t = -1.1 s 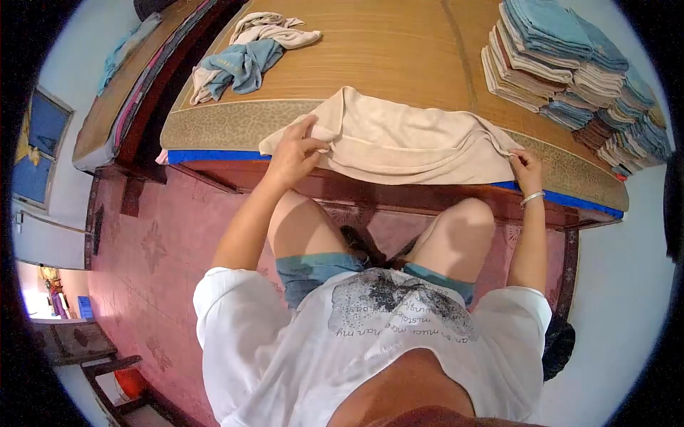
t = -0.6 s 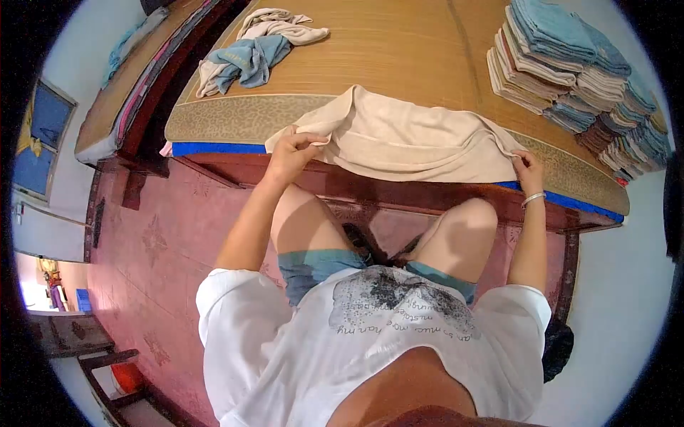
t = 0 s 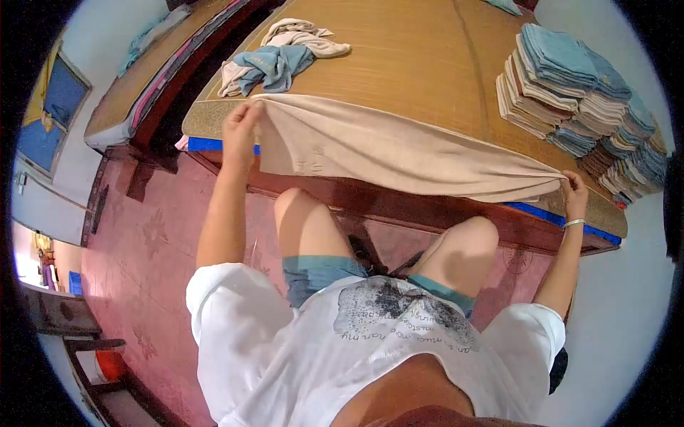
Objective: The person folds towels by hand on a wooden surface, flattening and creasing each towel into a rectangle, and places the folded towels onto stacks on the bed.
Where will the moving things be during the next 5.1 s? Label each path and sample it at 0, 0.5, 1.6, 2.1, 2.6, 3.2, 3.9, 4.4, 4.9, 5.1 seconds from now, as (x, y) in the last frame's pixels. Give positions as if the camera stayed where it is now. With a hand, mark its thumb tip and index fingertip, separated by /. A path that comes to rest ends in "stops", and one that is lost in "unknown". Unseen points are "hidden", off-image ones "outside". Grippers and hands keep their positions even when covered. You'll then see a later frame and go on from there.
long beige towel: (398, 153) (413, 152) (417, 180) (419, 136) (428, 139) (421, 149) (430, 152) (428, 152) stops
left hand: (264, 104)/(269, 103) (227, 102)/(226, 89) (215, 110)/(216, 103) (298, 88)/(288, 85) (293, 102)/(282, 97) (298, 110)/(294, 103) (322, 96)/(320, 94) (312, 93)/(308, 91) (383, 105)/(386, 102) (390, 105)/(391, 104)
right hand: (562, 179)/(561, 173) (589, 192)/(588, 184) (581, 211)/(582, 202) (541, 148)/(543, 148) (540, 177)/(550, 169) (547, 203)/(551, 197) (445, 277)/(451, 269) stops

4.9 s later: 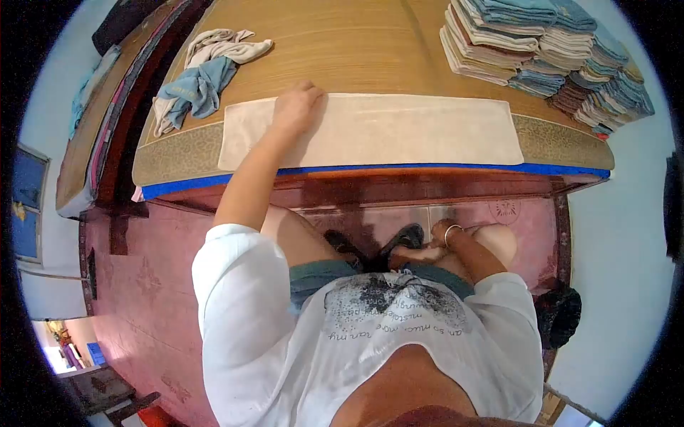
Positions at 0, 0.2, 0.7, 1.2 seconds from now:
left hand: (316, 96)/(319, 92) (323, 94)/(324, 92) (338, 107)/(334, 99) (297, 127)/(285, 103)
right hand: (431, 248)/(441, 236) (432, 249)/(441, 239) (424, 246)/(435, 236) (479, 116)/(493, 101)

